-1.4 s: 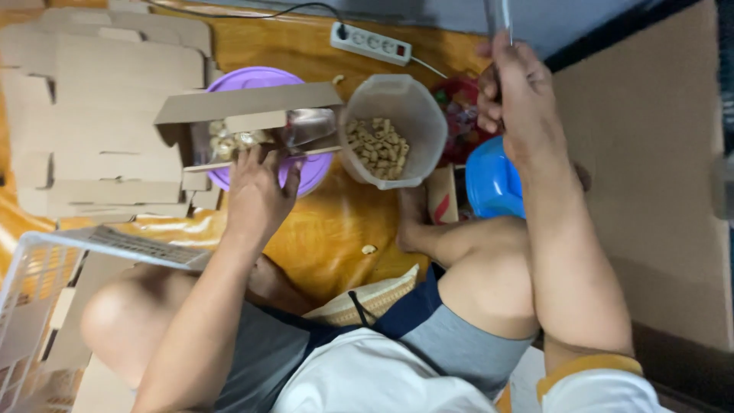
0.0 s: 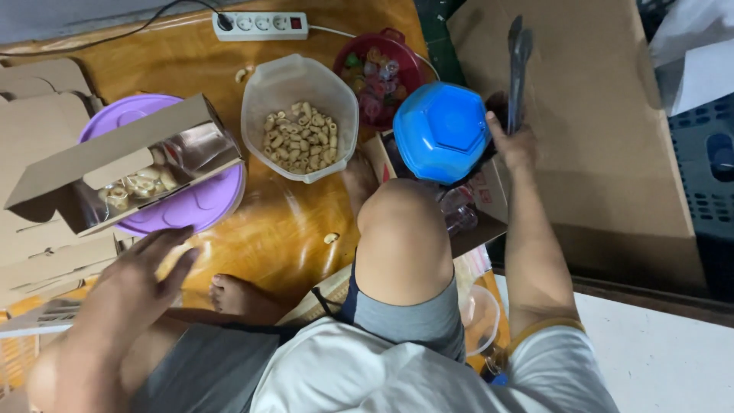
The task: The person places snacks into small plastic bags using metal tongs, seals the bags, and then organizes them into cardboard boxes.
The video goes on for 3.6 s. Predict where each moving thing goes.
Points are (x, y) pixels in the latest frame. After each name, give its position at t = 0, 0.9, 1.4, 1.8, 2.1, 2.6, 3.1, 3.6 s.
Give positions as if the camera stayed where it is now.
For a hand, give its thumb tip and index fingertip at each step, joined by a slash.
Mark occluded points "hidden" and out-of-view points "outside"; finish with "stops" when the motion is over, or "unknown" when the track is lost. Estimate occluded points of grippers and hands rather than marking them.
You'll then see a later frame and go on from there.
metal tongs: (517, 76) (521, 73) (381, 26) (337, 38) (338, 47) (444, 148) (432, 167) hidden
blue hexagonal plastic lid: (444, 131) (448, 128) (329, 103) (301, 116) stops
left hand: (193, 256)/(191, 229) (104, 286)/(99, 275) (103, 273)/(100, 266) (94, 275)/(89, 270) (97, 270)/(92, 265) (100, 277)/(94, 270) (78, 311)/(75, 301) (78, 314)/(75, 315)
right hand: (487, 115)/(501, 130) (486, 124)/(505, 126) (371, 90)/(391, 76) (338, 93)/(354, 77) (331, 103)/(356, 87) (437, 188)/(433, 202) (420, 184)/(425, 205) (398, 104)/(400, 100)

